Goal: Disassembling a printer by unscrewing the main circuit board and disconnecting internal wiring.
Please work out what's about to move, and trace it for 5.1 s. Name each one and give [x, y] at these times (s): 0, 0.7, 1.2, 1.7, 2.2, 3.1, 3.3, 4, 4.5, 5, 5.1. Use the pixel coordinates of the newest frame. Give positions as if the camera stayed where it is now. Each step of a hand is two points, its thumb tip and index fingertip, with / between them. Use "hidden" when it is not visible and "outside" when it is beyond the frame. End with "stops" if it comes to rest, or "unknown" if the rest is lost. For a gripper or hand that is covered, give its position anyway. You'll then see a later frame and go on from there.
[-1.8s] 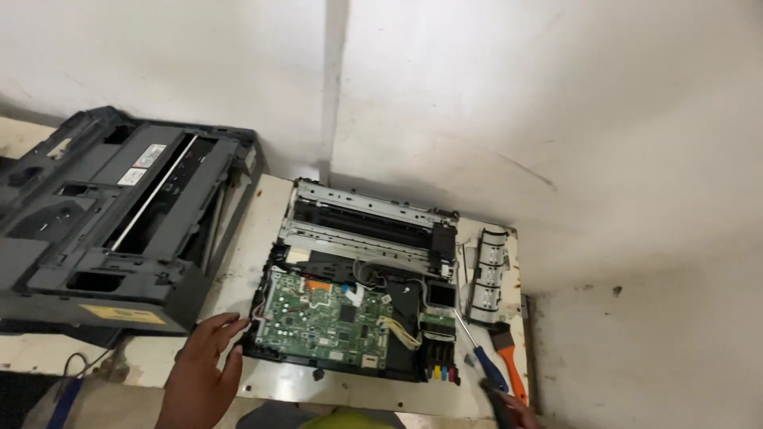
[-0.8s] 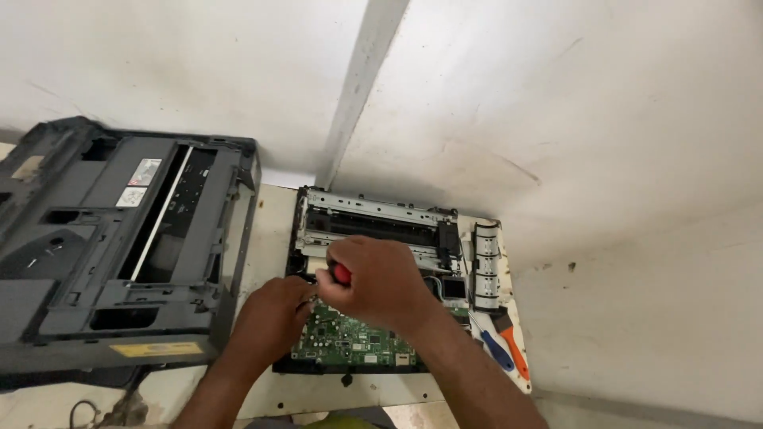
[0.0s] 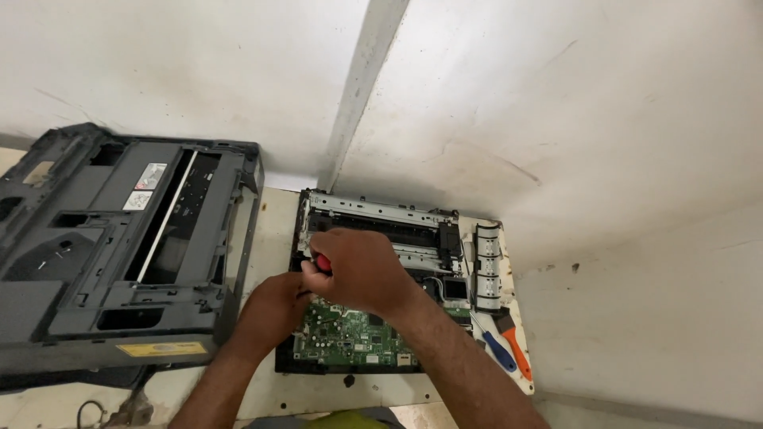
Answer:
red and black screwdriver: [320, 263] [324, 268] [324, 268] [302, 288] [311, 279] [317, 278] [320, 265] [316, 269] [330, 274] [351, 268] [351, 267]
left hand: [309, 293]/[308, 298] [310, 292]/[309, 296] [311, 290]/[312, 293] [319, 295]/[321, 276] [335, 284]/[334, 267] [307, 292]/[306, 292] [315, 290]/[308, 290] [318, 287]/[318, 279] [308, 309]/[307, 295] [311, 297]/[304, 295] [307, 290]/[304, 290]
right hand: [308, 266]/[327, 272] [314, 268]/[322, 267] [312, 271]/[313, 259] [298, 298]/[297, 278] [304, 276]/[324, 267] [320, 292]/[282, 246] [291, 289]/[308, 247] [307, 276]/[309, 248] [356, 276]/[327, 271] [365, 272]/[344, 246] [364, 271]/[344, 244]

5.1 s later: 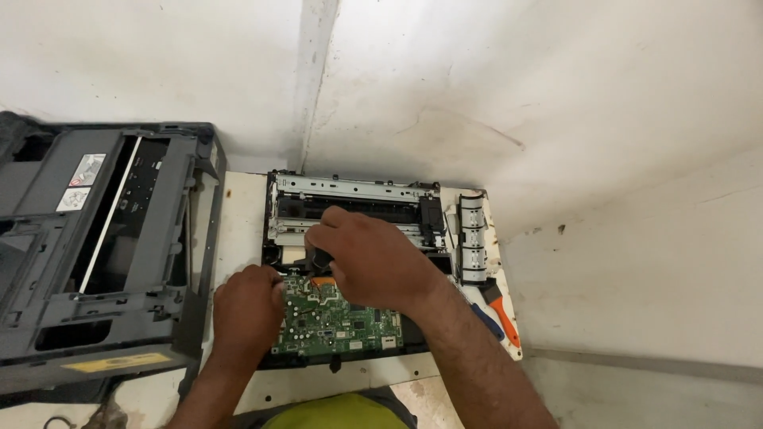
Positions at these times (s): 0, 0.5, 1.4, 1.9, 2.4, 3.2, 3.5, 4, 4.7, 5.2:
red and black screwdriver: [317, 259] [314, 257] [309, 260] [312, 251] [302, 262] [302, 269] [310, 250] stops
left hand: [280, 281]/[277, 280] [294, 278]/[302, 266] [308, 267]/[306, 257] [297, 271]/[300, 272] [306, 280]/[306, 242] [319, 271]/[315, 249] [311, 270]/[304, 252] [309, 274]/[299, 270] [322, 273]/[305, 266] [317, 279]/[307, 264]
right hand: [332, 262]/[307, 234] [328, 259]/[303, 232] [322, 260]/[297, 240] [298, 268]/[305, 235] [302, 269]/[296, 246] [320, 263]/[294, 259] [285, 273]/[297, 224] [306, 281]/[285, 216] [296, 268]/[303, 235] [291, 270]/[312, 228]

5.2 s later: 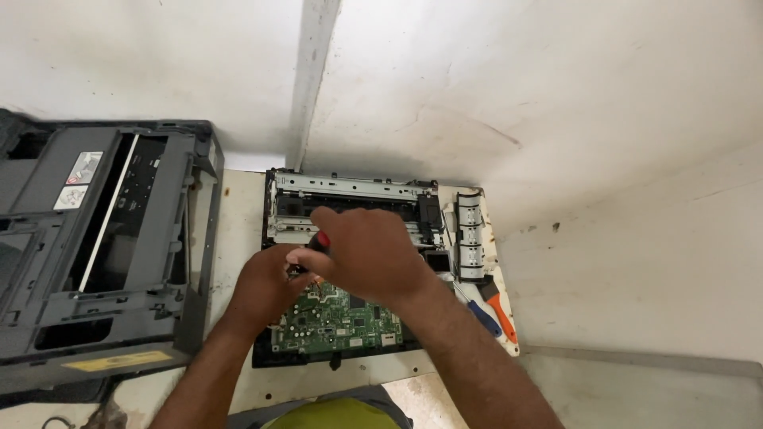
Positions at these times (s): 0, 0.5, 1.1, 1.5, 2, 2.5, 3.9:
red and black screwdriver: [314, 248] [320, 261] [379, 294] [429, 324] [354, 341] [320, 344] [292, 357]
left hand: [316, 274]/[306, 260] [303, 280]/[291, 270] [303, 279]/[297, 286] [274, 281]/[282, 283] [291, 330]/[300, 325] [314, 343]/[325, 339] [319, 374]/[340, 334]
right hand: [292, 264]/[313, 223] [342, 258]/[313, 253] [419, 309]/[402, 297] [463, 341]/[457, 320] [374, 361]/[369, 335] [334, 357]/[332, 336] [311, 387]/[312, 379]

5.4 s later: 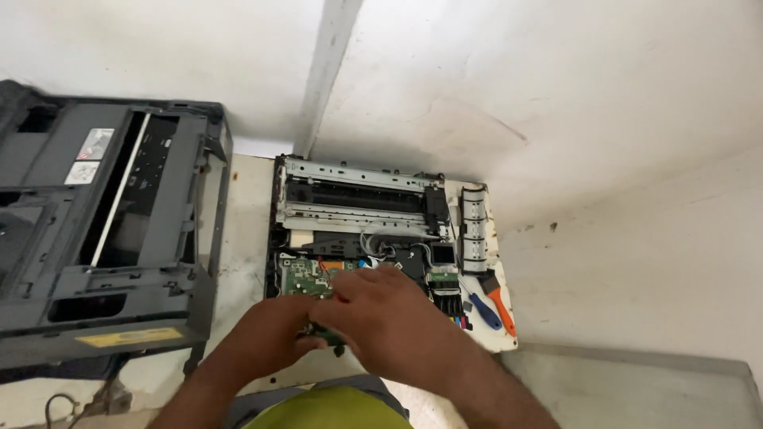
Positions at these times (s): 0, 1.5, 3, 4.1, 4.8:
red and black screwdriver: [324, 316] [333, 320] [502, 346] [488, 337] [513, 330]
left hand: [331, 339]/[333, 323] [328, 332]/[304, 335] [295, 338]/[306, 340] [294, 332]/[299, 336] [313, 352]/[300, 347]
right hand: [348, 324]/[320, 320] [310, 356]/[314, 283] [538, 353]/[538, 337] [520, 339]/[521, 326] [555, 331]/[555, 322]

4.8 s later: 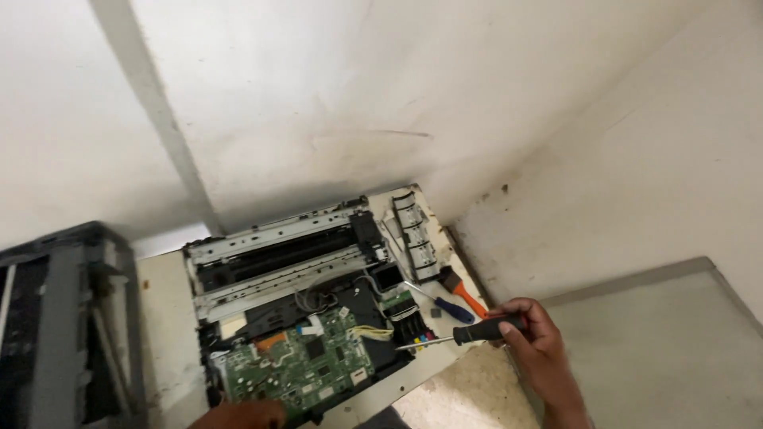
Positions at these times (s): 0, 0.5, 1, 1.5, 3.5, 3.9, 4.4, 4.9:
red and black screwdriver: [469, 334] [505, 288] [511, 269] [486, 250] [387, 237] [387, 237] [387, 237] hidden
blue-handled screwdriver: [441, 304] [441, 304] [441, 304] [441, 304] [446, 318] [467, 349] [446, 347] [458, 360]
left hand: outside [357, 308]/[351, 325] [362, 290]/[364, 288] [380, 291]/[370, 289] outside/[200, 421] outside/[228, 416] outside/[232, 419] outside/[230, 422]
right hand: [503, 324]/[502, 313] [535, 278]/[530, 271] [530, 259]/[523, 254] [472, 221]/[468, 227] [451, 335]/[460, 336] [452, 367]/[445, 347] [429, 362]/[433, 358] [454, 377]/[456, 371]

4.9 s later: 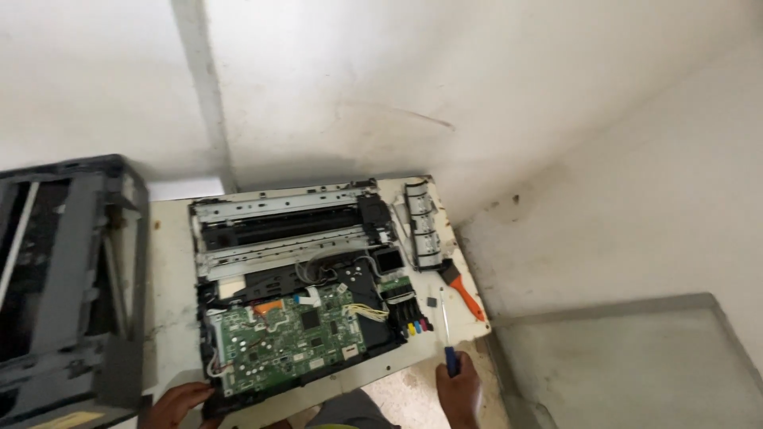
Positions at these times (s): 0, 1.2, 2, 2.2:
blue-handled screwdriver: [449, 352] [428, 331] stops
left hand: [213, 417]/[216, 386] [230, 381]/[233, 351] [259, 330]/[252, 321] [239, 331]/[237, 316]
right hand: [443, 367]/[447, 362] [435, 329]/[434, 324] stops

